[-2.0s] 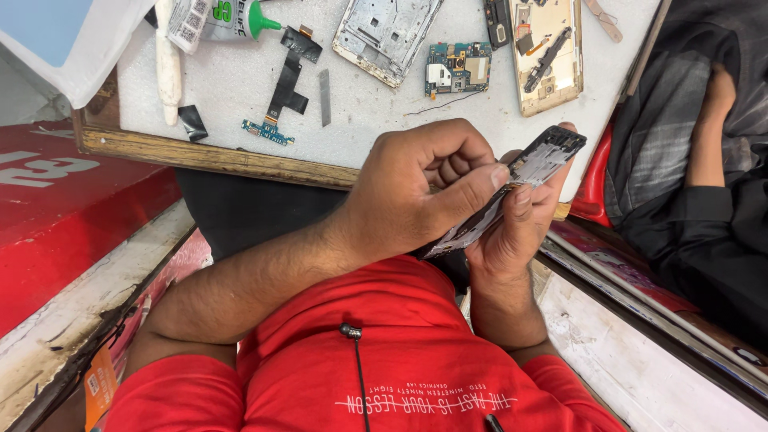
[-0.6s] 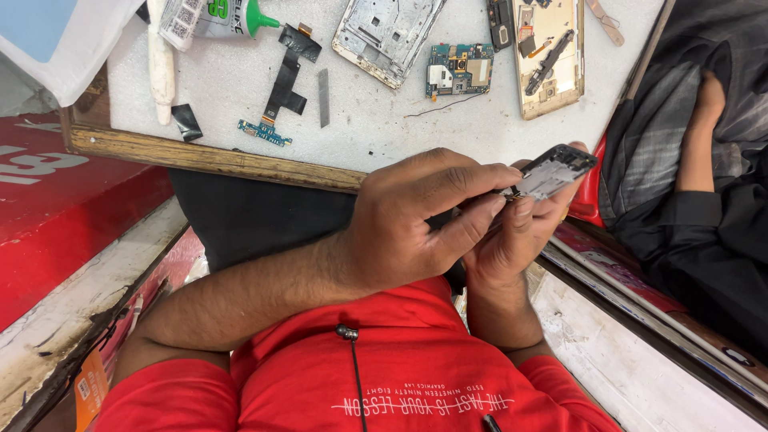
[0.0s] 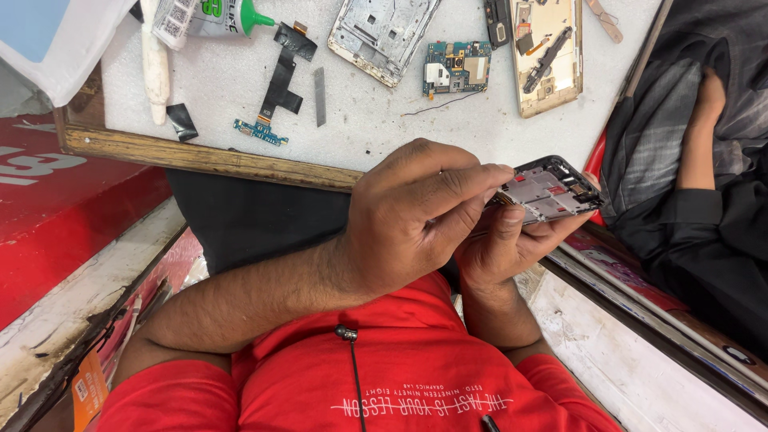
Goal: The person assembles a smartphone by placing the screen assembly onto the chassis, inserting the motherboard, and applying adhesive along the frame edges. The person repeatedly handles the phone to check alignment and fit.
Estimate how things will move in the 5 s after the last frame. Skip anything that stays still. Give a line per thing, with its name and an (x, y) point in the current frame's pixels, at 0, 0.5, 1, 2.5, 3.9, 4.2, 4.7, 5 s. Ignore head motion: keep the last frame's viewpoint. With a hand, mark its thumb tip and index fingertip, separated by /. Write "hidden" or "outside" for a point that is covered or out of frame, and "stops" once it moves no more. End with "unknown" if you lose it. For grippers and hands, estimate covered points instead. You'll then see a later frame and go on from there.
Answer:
black phone screen assembly with silver chassis: (518, 202) (508, 187) (467, 177) (495, 201) (510, 193) (512, 191) (515, 192) (509, 200)
left hand: (488, 189)/(504, 168) (484, 188)/(492, 162) (453, 164)/(461, 146) (480, 182)/(483, 183) (482, 192)/(489, 165) (484, 188)/(492, 160) (477, 188)/(490, 158) (481, 198)/(498, 164)
right hand: (523, 207)/(603, 182) (515, 191)/(568, 127) (483, 185)/(495, 101) (508, 194)/(523, 133) (514, 193)/(547, 142) (515, 193)/(550, 143) (517, 196)/(562, 156) (523, 190)/(530, 132)

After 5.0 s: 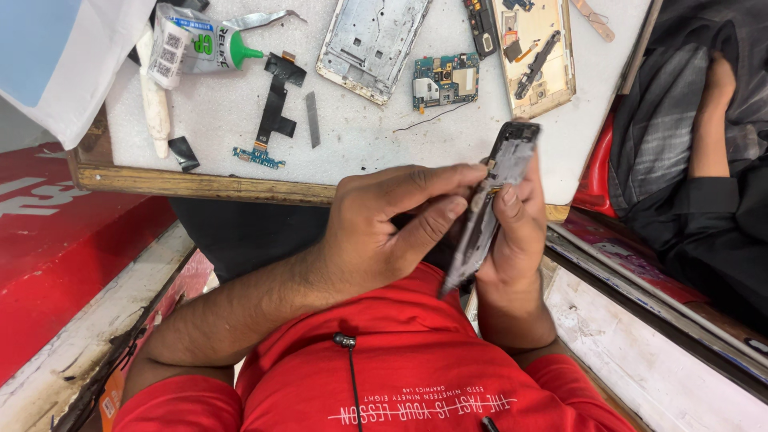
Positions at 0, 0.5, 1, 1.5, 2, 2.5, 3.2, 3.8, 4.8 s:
black phone screen assembly with silver chassis: (492, 202) (495, 212) (493, 207) (490, 204) (480, 212) (483, 218) (494, 230) (495, 216) (497, 218)
left hand: (459, 204)/(473, 168) (470, 219)/(481, 176) (461, 210)/(474, 170) (437, 197)/(456, 164) (439, 190)/(452, 187) (446, 196)/(456, 192) (475, 223)/(478, 214) (468, 215)/(464, 199) (485, 237)/(480, 196)
right hand: (508, 190)/(517, 128) (509, 193)/(480, 136) (508, 193)/(527, 124) (496, 202)/(535, 147) (487, 207)/(522, 150) (492, 213)/(522, 153) (505, 222)/(514, 144) (502, 213)/(541, 138) (510, 220)/(544, 143)

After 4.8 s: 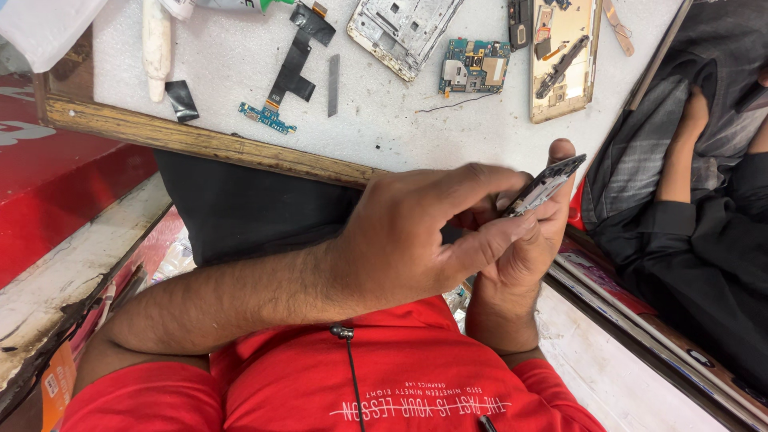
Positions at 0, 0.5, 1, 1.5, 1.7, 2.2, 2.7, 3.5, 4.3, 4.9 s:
left hand: (517, 230)/(518, 189) (504, 226)/(524, 198) (508, 237)/(518, 196) (505, 236)/(511, 193) (499, 222)/(507, 196) (514, 238)/(515, 207) (513, 229)/(515, 201) (498, 217)/(510, 186) (488, 203)/(493, 194) (494, 189)/(497, 184)
right hand: (525, 218)/(556, 147) (526, 209)/(561, 138) (527, 213)/(563, 148) (528, 217)/(570, 147) (528, 219)/(563, 150) (529, 217)/(561, 150) (529, 217)/(565, 155) (526, 207)/(553, 141) (516, 210)/(542, 146) (515, 200)/(540, 137)

